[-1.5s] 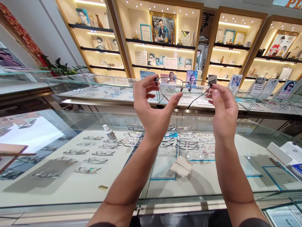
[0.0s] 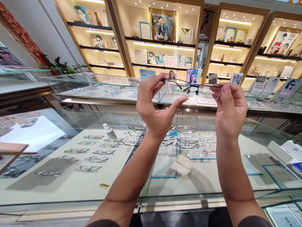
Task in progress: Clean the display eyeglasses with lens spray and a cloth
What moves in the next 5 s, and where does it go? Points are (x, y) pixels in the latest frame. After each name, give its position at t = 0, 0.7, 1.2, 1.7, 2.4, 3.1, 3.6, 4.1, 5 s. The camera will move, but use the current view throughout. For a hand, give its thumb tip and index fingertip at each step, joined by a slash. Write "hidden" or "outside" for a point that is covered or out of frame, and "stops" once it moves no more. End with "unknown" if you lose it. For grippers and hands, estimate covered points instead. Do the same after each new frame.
black half-rim eyeglasses: (193, 88) (190, 88) (190, 87) (191, 89) (190, 89) (193, 92) (190, 89) (188, 91) (187, 91)
left hand: (189, 102)/(164, 74) (185, 100)/(163, 71) (185, 100)/(165, 71) (186, 102)/(163, 67) (174, 98)/(166, 70) (192, 106)/(171, 69) (185, 102)/(166, 72) (184, 101)/(167, 71) (184, 102)/(166, 69)
right hand: (224, 87)/(217, 83) (224, 86)/(213, 86) (221, 87)/(213, 86) (223, 86)/(215, 86) (219, 86)/(213, 89) (220, 85)/(212, 89) (218, 86)/(211, 88) (216, 88)/(211, 89) (212, 91)/(208, 96)

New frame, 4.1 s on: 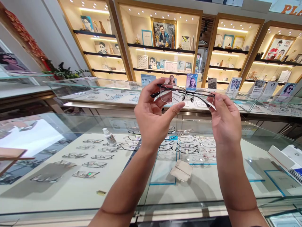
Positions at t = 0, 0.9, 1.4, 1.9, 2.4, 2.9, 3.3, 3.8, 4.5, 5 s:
black half-rim eyeglasses: (187, 96) (186, 97) (185, 99) (176, 106) (164, 120) (166, 120) (186, 120) (177, 131) (203, 130) (202, 136)
left hand: (183, 106)/(167, 78) (184, 107)/(166, 75) (179, 103)/(166, 80) (175, 94)/(185, 99) (172, 94)/(187, 103) (173, 102)/(188, 106) (182, 109)/(183, 94) (185, 112)/(190, 115) (165, 137)/(164, 138) (166, 139)/(165, 140)
right hand: (215, 94)/(210, 94) (211, 96)/(207, 101) (207, 97)/(205, 104) (188, 108)/(186, 98) (186, 111)/(186, 104) (188, 110)/(186, 102) (195, 114)/(189, 114) (186, 122)/(179, 122) (207, 127)/(205, 129) (210, 131)/(207, 133)

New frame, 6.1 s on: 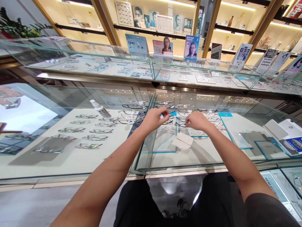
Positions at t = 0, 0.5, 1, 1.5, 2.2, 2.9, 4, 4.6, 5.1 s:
thin dark-framed eyeglasses: (186, 124) (176, 114) (176, 113) (175, 115) (175, 113) (181, 110) (191, 100) (196, 96) (196, 96)
small white spray bottle: (101, 110) (101, 110) (101, 110) (101, 110) (101, 110) (101, 110) (101, 110) (101, 103) (100, 107)
left hand: (169, 115)/(168, 116) (173, 115)/(170, 115) (174, 115)/(171, 118) (176, 112)/(172, 117) (175, 115)/(172, 116) (160, 105)/(160, 106) (158, 102)/(156, 104) (107, 99)/(90, 98) (107, 106)/(101, 104)
right hand: (189, 124)/(188, 126) (184, 113)/(183, 113) (181, 115)/(178, 114) (180, 118)/(178, 119) (177, 114)/(179, 116) (184, 110)/(186, 112) (197, 100)/(197, 101) (201, 98)/(202, 99) (199, 99)/(200, 100)

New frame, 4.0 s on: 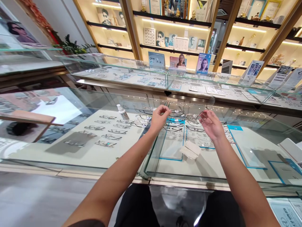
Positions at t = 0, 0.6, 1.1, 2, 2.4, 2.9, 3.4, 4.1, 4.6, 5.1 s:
thin dark-framed eyeglasses: (204, 112) (211, 108) (209, 108) (190, 122) (186, 125) (192, 119) (195, 116) (201, 112) (203, 111) (204, 111)
small white spray bottle: (123, 113) (122, 108) (120, 111) (174, 120) (176, 121) (170, 117) (123, 108) (126, 109) (129, 111) (129, 111)
left hand: (170, 111)/(168, 111) (127, 105)/(114, 102) (126, 110)/(121, 108) (173, 109)/(176, 124) (181, 116)/(176, 126) (176, 114)/(169, 120) (130, 108)/(127, 108) (138, 98)/(134, 101) (189, 151)/(190, 149) (190, 138)/(187, 139)
right hand: (206, 112)/(206, 112) (210, 110)/(211, 111) (208, 110)/(209, 112) (187, 123)/(189, 125) (185, 126)/(186, 128) (192, 119)/(193, 121) (196, 117)/(197, 119) (202, 112)/(202, 114) (204, 111)/(205, 113) (205, 110)/(205, 113)

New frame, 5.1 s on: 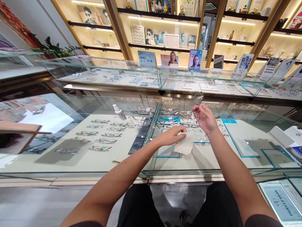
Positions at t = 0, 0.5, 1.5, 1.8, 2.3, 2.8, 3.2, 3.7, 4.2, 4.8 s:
thin dark-framed eyeglasses: (197, 107) (191, 114) (186, 114) (186, 115) (185, 114) (185, 114) (185, 115) (184, 115) (182, 117) (185, 117)
beige cleaning cloth: (184, 144) (179, 119) (183, 126) (179, 123) (182, 126) (183, 125) (183, 125) (179, 125) (180, 123) (183, 126)
left hand: (186, 135)/(183, 136) (177, 113)/(171, 117) (186, 122)/(184, 129) (180, 114)/(187, 117) (183, 118)/(186, 124) (188, 125)/(186, 126) (187, 129)/(187, 127) (185, 120)/(185, 123) (184, 119)/(183, 123) (186, 122)/(187, 127)
right hand: (198, 106)/(199, 108) (190, 111)/(192, 114) (186, 114)/(187, 118) (186, 115)/(186, 118) (184, 116)/(185, 119) (184, 116)/(186, 119) (184, 115)/(186, 119) (182, 116)/(184, 121) (185, 112)/(184, 114) (185, 113)/(185, 117)

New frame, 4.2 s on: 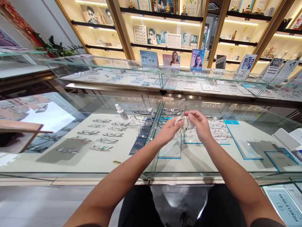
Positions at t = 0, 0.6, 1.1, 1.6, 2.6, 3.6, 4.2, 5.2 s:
thin dark-framed eyeglasses: (184, 117) (188, 118) (186, 119) (182, 123) (182, 127) (183, 126) (182, 128) (192, 117)
beige cleaning cloth: (183, 124) (186, 127) (176, 116) (178, 116) (176, 121) (177, 120) (176, 122) (183, 142)
left hand: (186, 119)/(185, 124) (189, 122)/(189, 128) (172, 106)/(177, 110) (179, 113)/(183, 116) (181, 115)/(177, 123) (179, 113)/(181, 121) (183, 117)/(179, 121) (192, 144)/(179, 144)
right hand: (187, 113)/(187, 115) (188, 114)/(188, 118) (187, 115)/(188, 120) (181, 122)/(182, 125) (181, 127)/(182, 130) (183, 125)/(183, 127) (181, 127)/(180, 130) (193, 115)/(194, 119)

